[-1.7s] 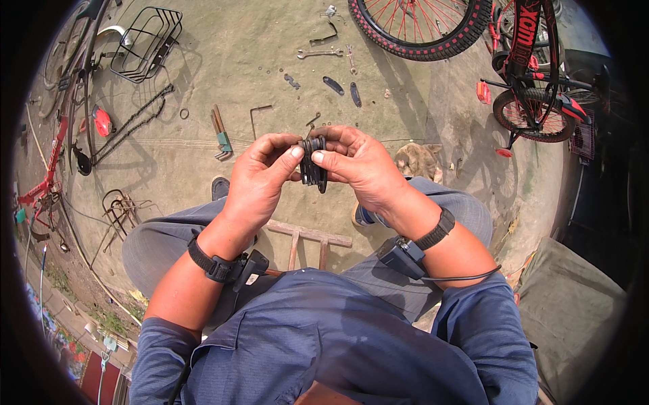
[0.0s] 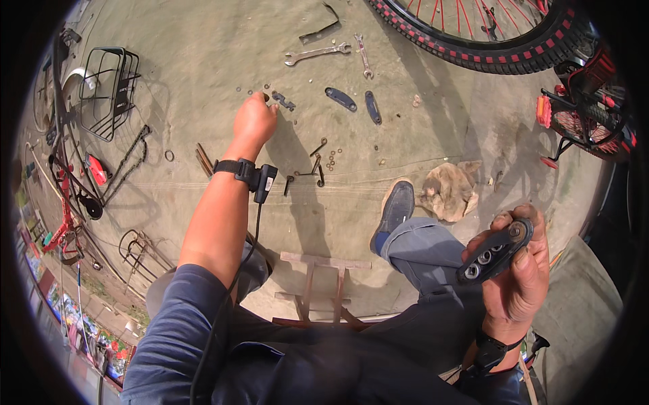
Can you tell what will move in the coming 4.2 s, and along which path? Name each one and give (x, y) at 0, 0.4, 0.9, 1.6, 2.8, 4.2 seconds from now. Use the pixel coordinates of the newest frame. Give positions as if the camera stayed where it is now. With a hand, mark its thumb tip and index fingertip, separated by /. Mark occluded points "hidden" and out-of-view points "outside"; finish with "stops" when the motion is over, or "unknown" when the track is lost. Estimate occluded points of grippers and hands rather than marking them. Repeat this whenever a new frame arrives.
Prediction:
black folding bike multi-tool: (496, 253) (499, 233) (477, 240) (371, 313) (352, 316) (334, 320)
flat notched metal wrench plate: (283, 100) (283, 100) (288, 107) (223, 374) (253, 374) (255, 370)
left hand: (276, 106)/(264, 101) (284, 103)/(268, 97) (278, 95)/(276, 93) (193, 302)/(195, 246) (257, 330)/(265, 263) (266, 325)/(255, 264)
right hand: (522, 257)/(516, 200) (524, 237)/(513, 188) (508, 239)/(495, 187) (401, 322)/(400, 283) (384, 323)/(368, 281) (358, 325)/(348, 291)

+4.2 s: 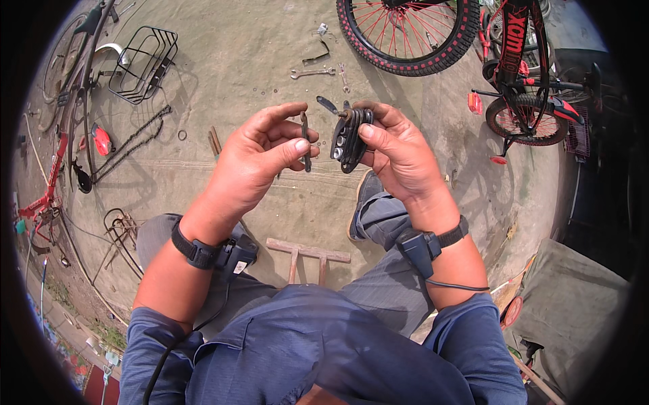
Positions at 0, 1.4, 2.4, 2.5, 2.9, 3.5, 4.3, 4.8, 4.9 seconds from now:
black folding bike multi-tool: (351, 139) (336, 149) (336, 154) (336, 155) (338, 158) (336, 155) (337, 154) (340, 151) (342, 149)
flat notched metal wrench plate: (306, 141) (316, 151) (319, 154) (319, 155) (321, 157) (318, 154) (321, 154) (308, 146) (307, 146)
left hand: (306, 144)/(305, 108) (317, 159)/(315, 123) (322, 160)/(320, 128) (322, 161)/(320, 129) (325, 163)/(319, 131) (324, 159)/(321, 130) (324, 158)/(320, 131) (308, 144)/(309, 119) (303, 138)/(307, 118)
right hand: (367, 127)/(359, 105) (347, 139)/(339, 118) (346, 141)/(337, 121) (347, 141)/(336, 122) (349, 140)/(333, 127) (350, 140)/(335, 121) (346, 139)/(338, 123) (350, 134)/(342, 120) (352, 132)/(345, 118)

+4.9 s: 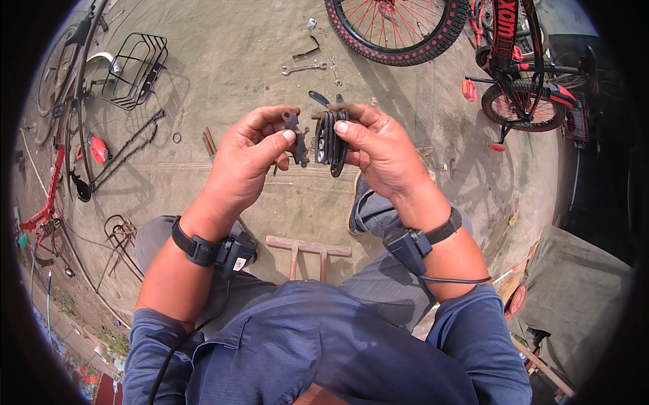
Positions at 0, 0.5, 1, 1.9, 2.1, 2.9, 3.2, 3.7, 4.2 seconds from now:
flat notched metal wrench plate: (296, 140) (302, 140) (303, 141) (304, 142) (304, 142) (303, 142) (305, 142) (311, 145) (309, 145)
left hand: (291, 132)/(296, 112) (296, 133)/(300, 110) (298, 133)/(300, 114) (297, 134)/(301, 124) (297, 134)/(301, 123) (295, 131)/(306, 124) (297, 133)/(307, 122) (309, 144)/(311, 123) (308, 142)/(305, 125)
right hand: (341, 123)/(334, 110) (338, 127)/(329, 114) (337, 129)/(329, 116) (337, 128)/(329, 115) (337, 128)/(329, 115) (340, 125)/(327, 119) (339, 125)/(329, 115) (334, 129)/(328, 114) (331, 132)/(326, 115)

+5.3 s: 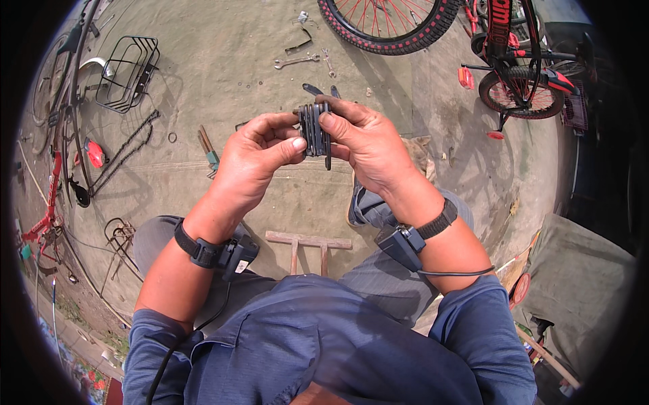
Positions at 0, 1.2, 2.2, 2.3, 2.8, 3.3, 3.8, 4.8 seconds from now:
left hand: (299, 141)/(298, 120) (304, 142)/(298, 120) (302, 141)/(297, 120) (302, 142)/(297, 120) (304, 143)/(299, 123) (304, 142)/(298, 127) (293, 133)/(286, 121) (288, 128)/(290, 107)
right hand: (328, 114)/(316, 103) (337, 104)/(315, 111) (326, 118)/(311, 110) (325, 120)/(311, 110) (321, 126)/(313, 114) (318, 128)/(312, 116) (321, 125)/(315, 112) (329, 117)/(320, 111)

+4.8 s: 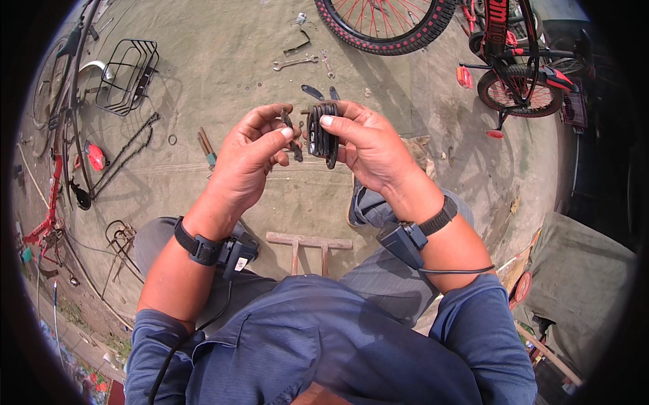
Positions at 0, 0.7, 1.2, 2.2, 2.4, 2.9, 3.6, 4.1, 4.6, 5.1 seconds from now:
flat notched metal wrench plate: (292, 136) (292, 136) (292, 135) (300, 136) (302, 137) (304, 139) (305, 145) hidden hidden hidden
left hand: (287, 129)/(289, 108) (287, 130)/(290, 109) (285, 129)/(288, 106) (302, 139)/(298, 110) (304, 141)/(301, 110) (299, 136)/(299, 113) (298, 135)/(299, 121) (301, 139)/(300, 128) (295, 134)/(296, 122) (315, 148)/(330, 138)
right hand: (327, 117)/(318, 111) (336, 105)/(324, 109) (339, 105)/(320, 110) (331, 109)/(320, 112) (330, 110)/(318, 113) (328, 112)/(313, 115) (326, 115)/(306, 125) (304, 140)/(293, 133) (315, 123)/(305, 128) (336, 120)/(299, 118)

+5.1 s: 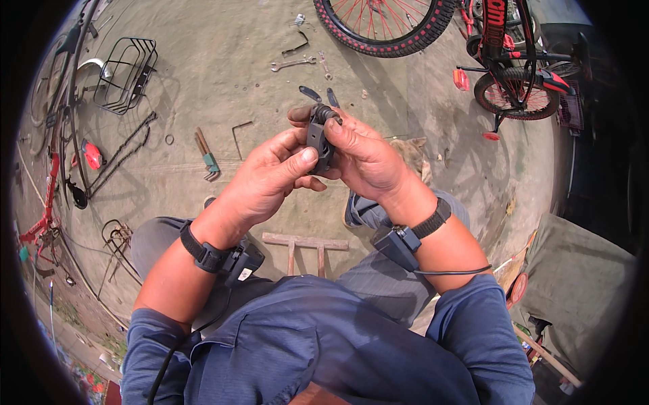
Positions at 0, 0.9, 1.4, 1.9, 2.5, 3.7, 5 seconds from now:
left hand: (314, 149)/(328, 139) (303, 149)/(317, 129) (319, 164)/(307, 125) (316, 160)/(304, 136) (315, 160)/(304, 135) (313, 165)/(298, 135) (305, 161)/(299, 127)
right hand: (335, 122)/(297, 119) (324, 149)/(311, 111) (321, 154)/(314, 111) (316, 151)/(313, 108) (319, 150)/(319, 109) (335, 143)/(326, 134) (335, 146)/(312, 130)

